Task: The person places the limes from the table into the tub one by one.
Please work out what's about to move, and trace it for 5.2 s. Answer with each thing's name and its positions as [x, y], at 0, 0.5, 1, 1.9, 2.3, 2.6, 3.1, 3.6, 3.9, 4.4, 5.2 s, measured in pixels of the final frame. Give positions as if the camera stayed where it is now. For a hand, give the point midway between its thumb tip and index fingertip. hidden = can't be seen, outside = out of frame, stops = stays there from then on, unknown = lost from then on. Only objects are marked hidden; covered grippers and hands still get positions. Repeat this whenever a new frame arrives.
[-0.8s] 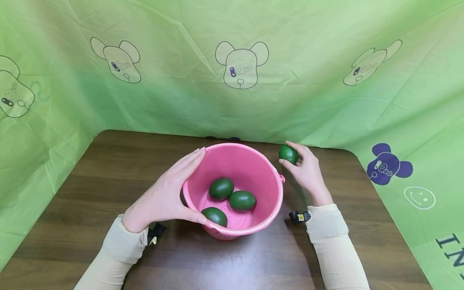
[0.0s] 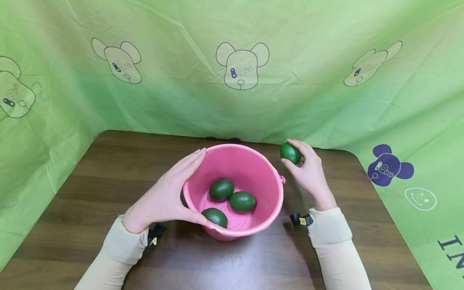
green lime: [291, 153] [290, 152] [290, 149] [291, 146] [291, 145] [290, 145] [290, 144] [289, 144] [288, 144] [287, 146] [284, 149]

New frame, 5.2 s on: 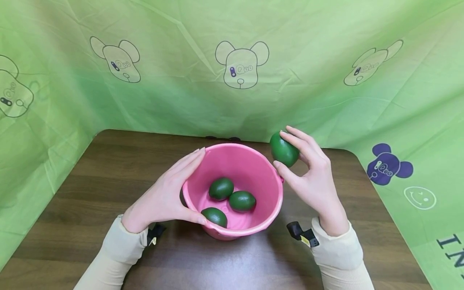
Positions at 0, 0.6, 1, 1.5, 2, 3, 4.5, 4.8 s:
green lime: [284, 149] [282, 151] [280, 153] [277, 158] [274, 163] [267, 170] [262, 177] [260, 179]
right hand: [290, 150] [288, 153] [287, 155] [284, 160] [280, 165] [274, 174] [269, 182] [266, 184]

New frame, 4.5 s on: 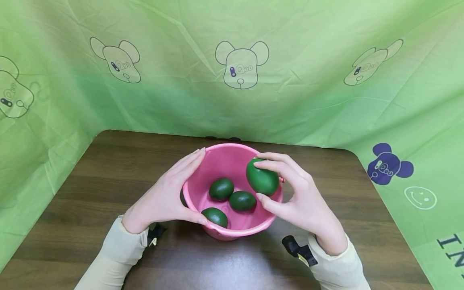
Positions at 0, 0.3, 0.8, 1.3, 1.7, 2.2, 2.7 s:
green lime: [262, 176] [260, 179] [256, 182] [254, 185] [249, 190] [235, 220] [235, 220]
right hand: [269, 182] [267, 184] [262, 187] [260, 189] stops

